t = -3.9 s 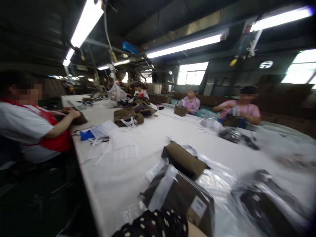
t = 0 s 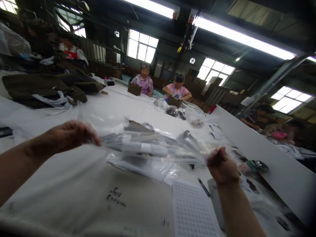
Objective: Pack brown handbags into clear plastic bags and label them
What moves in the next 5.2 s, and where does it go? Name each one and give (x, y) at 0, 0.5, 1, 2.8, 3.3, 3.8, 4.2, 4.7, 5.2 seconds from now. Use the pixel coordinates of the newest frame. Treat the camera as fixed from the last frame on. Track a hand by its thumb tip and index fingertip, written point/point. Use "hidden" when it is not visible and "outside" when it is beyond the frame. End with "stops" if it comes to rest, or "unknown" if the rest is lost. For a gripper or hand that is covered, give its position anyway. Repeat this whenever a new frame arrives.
brown handbag in clear plastic bag: (151, 147) (137, 174) (141, 175) hidden (144, 173) (141, 172) (145, 172) (147, 172) (141, 181)
left hand: (91, 128)/(99, 136) (94, 209)/(100, 204) (103, 198)/(105, 201) unknown

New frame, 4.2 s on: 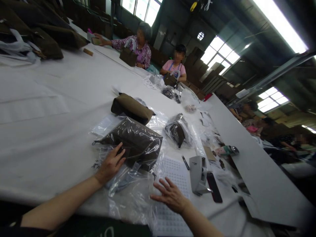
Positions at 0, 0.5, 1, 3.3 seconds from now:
brown handbag in clear plastic bag: (132, 146) (135, 149) (124, 156) (131, 152)
left hand: (124, 158)/(127, 150) (108, 207)/(115, 195) (77, 193)/(85, 188) (117, 171)/(123, 159)
right hand: (160, 191)/(149, 192) (145, 197)/(137, 199) (123, 164)/(124, 166) (201, 183)/(203, 191)

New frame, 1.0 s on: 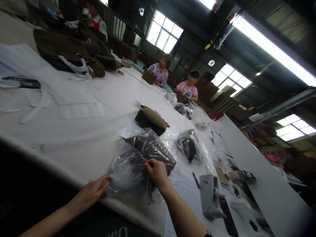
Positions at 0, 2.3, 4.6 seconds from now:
left hand: (108, 181)/(112, 180) (137, 171)/(142, 161) (129, 137)/(125, 135)
right hand: (145, 164)/(145, 166) (214, 200)/(216, 210) (162, 177)/(163, 167)

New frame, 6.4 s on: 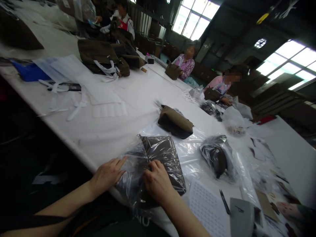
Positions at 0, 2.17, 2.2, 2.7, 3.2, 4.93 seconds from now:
left hand: (124, 171)/(128, 160) (134, 172)/(132, 180) (133, 171)/(131, 179) (122, 175)/(124, 170) (123, 167)/(124, 164) (162, 161)/(163, 153)
right hand: (145, 175)/(145, 177) (136, 174)/(134, 180) (137, 175)/(135, 180) (135, 183)/(137, 183) (133, 168)/(132, 168) (176, 159)/(181, 150)

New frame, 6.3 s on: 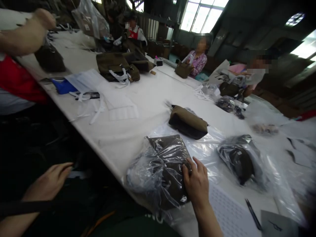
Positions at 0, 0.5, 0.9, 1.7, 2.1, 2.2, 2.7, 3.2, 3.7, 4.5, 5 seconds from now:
left hand: (74, 168)/(76, 167) (132, 188)/(131, 186) (133, 176)/(136, 178) (126, 169)/(131, 167) (137, 163)/(132, 164) (137, 165)/(133, 162) (129, 163)/(130, 155) (124, 174)/(119, 176) (122, 161)/(122, 157) (130, 177)/(130, 173) (131, 188)/(126, 188)
right hand: (184, 167)/(186, 159) (143, 192)/(146, 183) (142, 188)/(143, 184) (142, 187)/(141, 183) (142, 188)/(143, 184) (142, 188)/(142, 184) (143, 180)/(143, 177) (144, 172)/(142, 164) (169, 163)/(176, 150) (150, 232)/(149, 217) (174, 224)/(172, 229)

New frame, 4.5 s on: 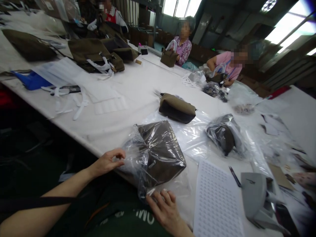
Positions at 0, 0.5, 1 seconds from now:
left hand: (125, 164)/(125, 160) (127, 173)/(122, 174) (117, 166)/(115, 166)
right hand: (150, 205)/(147, 194) (170, 195)/(169, 199) (134, 194)/(132, 183)

